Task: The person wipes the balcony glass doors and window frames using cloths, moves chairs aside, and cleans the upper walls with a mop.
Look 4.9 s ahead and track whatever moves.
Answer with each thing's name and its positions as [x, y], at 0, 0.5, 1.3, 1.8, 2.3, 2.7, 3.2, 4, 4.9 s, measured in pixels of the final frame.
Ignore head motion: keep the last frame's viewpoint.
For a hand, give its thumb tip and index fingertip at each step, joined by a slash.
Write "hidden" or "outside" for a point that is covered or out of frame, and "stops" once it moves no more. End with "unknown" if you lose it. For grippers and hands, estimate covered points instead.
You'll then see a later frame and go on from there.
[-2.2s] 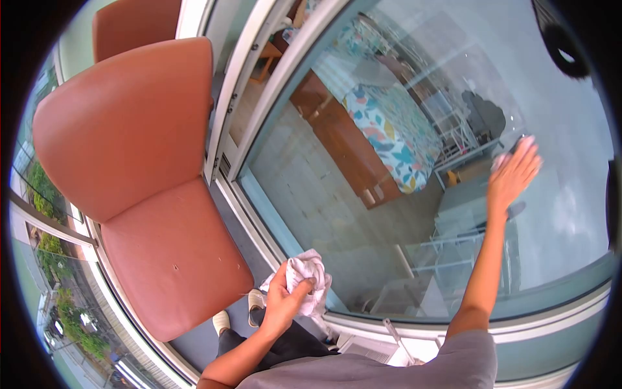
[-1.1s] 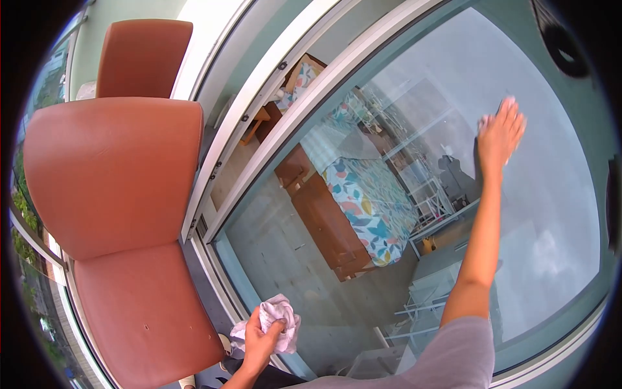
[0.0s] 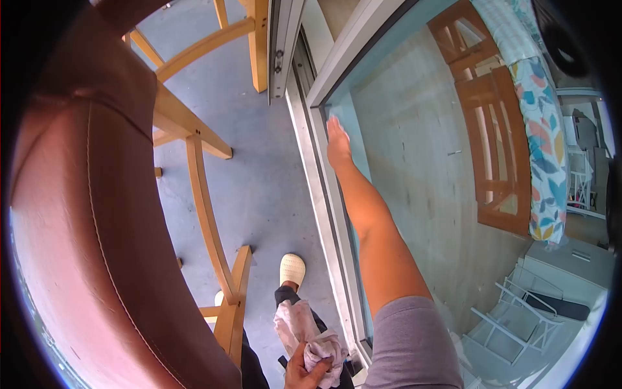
pale lilac-white rag: [313, 345] outside outside outside outside outside hidden hidden hidden
small fluffy pink cloth: [337, 125] [555, 198] [416, 296] hidden [383, 289] [387, 354] hidden hidden hidden
left hand: [326, 361]/[316, 340] outside outside outside outside outside unknown
right hand: [338, 144]/[331, 126] [535, 224]/[562, 178] [424, 304]/[418, 283] unknown

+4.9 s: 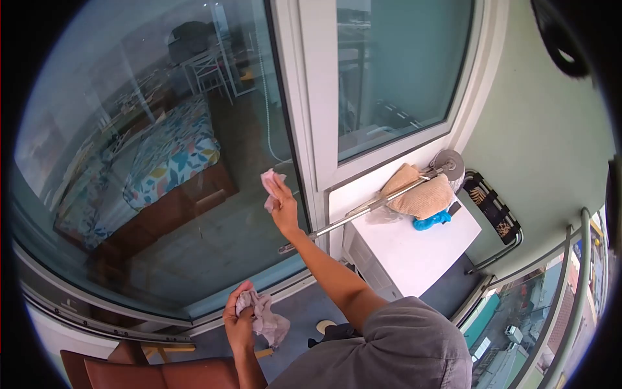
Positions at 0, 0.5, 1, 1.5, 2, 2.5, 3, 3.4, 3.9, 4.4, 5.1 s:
pale lilac-white rag: [261, 313] [319, 316] [421, 93] [355, 82] outside [367, 135] outside [407, 129] outside outside [411, 73]
small fluffy pink cloth: [273, 187] [279, 271] [315, 194] [357, 152] [352, 143] [351, 109] [350, 91] [342, 95] [351, 87] [348, 90] [344, 94]
left hand: [251, 305]/[239, 280] [261, 276]/[279, 261] [308, 191]/[301, 181] [357, 147]/[345, 146] [348, 140]/[319, 118] [335, 100]/[329, 85] [337, 85]/[340, 74] [330, 91]/[328, 79] [341, 86]/[342, 74] [337, 90]/[337, 79] [333, 89]/[327, 77]
right hand: [275, 202]/[268, 177] [312, 303]/[309, 266] [429, 57]/[416, 55] [354, 90]/[352, 81] outside [361, 143]/[349, 137] outside [404, 110]/[423, 112] unknown

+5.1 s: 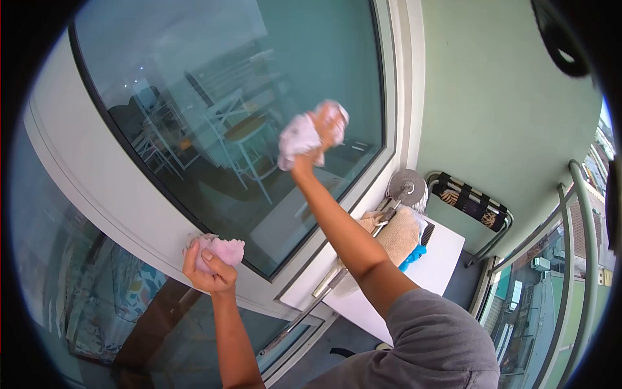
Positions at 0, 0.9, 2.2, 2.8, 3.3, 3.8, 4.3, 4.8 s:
pale lilac-white rag: [310, 134] [349, 162] hidden [322, 218] [354, 182] [279, 285] [296, 345] outside
small fluffy pink cloth: [219, 251] [219, 253] [224, 353] [281, 326] [280, 330] [277, 369] outside hidden
left hand: [204, 252]/[190, 242] [198, 254]/[182, 248] [208, 354]/[194, 347] [261, 325]/[248, 316] [265, 330]/[254, 321] [266, 369]/[253, 362] outside unknown
right hand: [306, 110]/[328, 100] [345, 152]/[359, 138] [168, 145]/[152, 121] [323, 223]/[312, 214] [356, 174]/[361, 163] [280, 294]/[273, 290] [284, 340]/[277, 338] outside

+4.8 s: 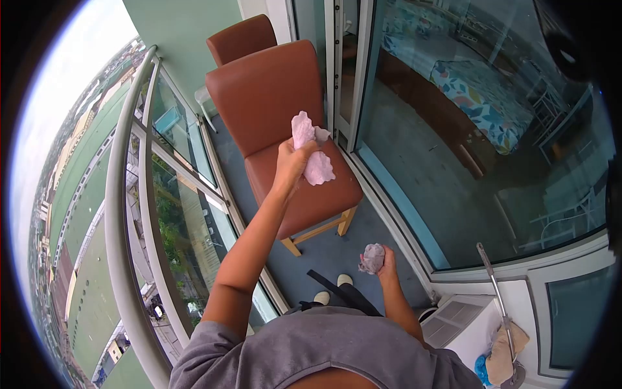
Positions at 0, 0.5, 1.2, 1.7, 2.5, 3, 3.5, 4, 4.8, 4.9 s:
pale lilac-white rag: [372, 259] [323, 236] [304, 242] [304, 254] [332, 345] [330, 337] [341, 344] outside outside outside
small fluffy pink cloth: [311, 149] [265, 65] [263, 49] [276, 52] [482, 168] [538, 263] [542, 247] [540, 248] hidden hidden
brown leather chair with wooden legs: [282, 146] [285, 138] [287, 140] [297, 152] [403, 253] [431, 284] [437, 279] [449, 287] stops
left hand: [318, 145]/[319, 141] [272, 59]/[275, 46] [283, 51]/[281, 54] [287, 59]/[293, 62] [491, 198]/[487, 194] [527, 288]/[527, 272] [532, 269]/[540, 246] [523, 264]/[542, 249] [518, 258]/[532, 243] [518, 258]/[532, 243]
right hand: [382, 244]/[377, 245] [325, 220]/[319, 222] [317, 226]/[310, 223] [332, 238]/[327, 237] [357, 343]/[355, 336] [355, 346]/[357, 339] [358, 354]/[354, 352] outside unknown

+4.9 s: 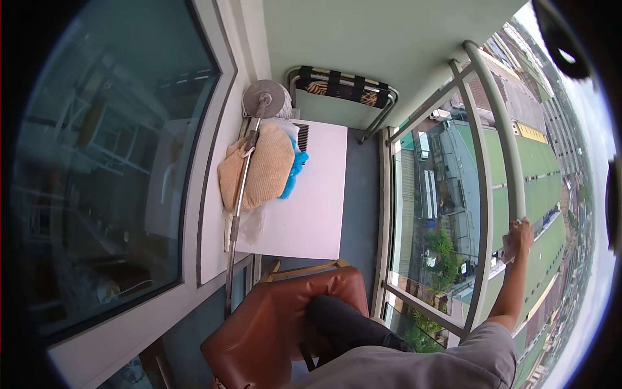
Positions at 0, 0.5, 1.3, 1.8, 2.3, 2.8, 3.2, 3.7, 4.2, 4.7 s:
pale lilac-white rag: [509, 246] [506, 245] hidden hidden [409, 108] hidden hidden hidden hidden hidden
left hand: [249, 387]/[217, 377] [253, 387]/[213, 375] [248, 375]/[212, 372] [240, 370]/[207, 366] unknown
right hand: [513, 221]/[523, 220] [510, 222]/[520, 221] [501, 237]/[505, 229] [488, 219]/[487, 215] [418, 80]/[402, 69] unknown

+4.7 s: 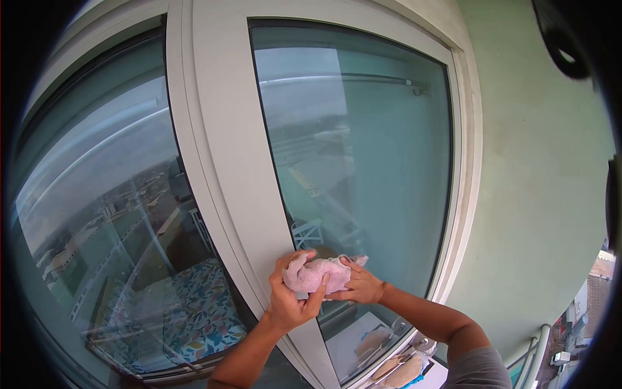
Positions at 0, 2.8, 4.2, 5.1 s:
pale lilac-white rag: [352, 264] hidden [363, 261] [297, 271]
small fluffy pink cloth: [318, 275] [301, 300] [361, 316] [307, 185]
left hand: [323, 278]/[295, 257] [286, 298]/[280, 264] [348, 296]/[357, 268] [315, 262]/[305, 240]
right hand: [336, 292]/[322, 292] [332, 152]/[320, 137] [361, 292]/[360, 270] [295, 211]/[282, 183]

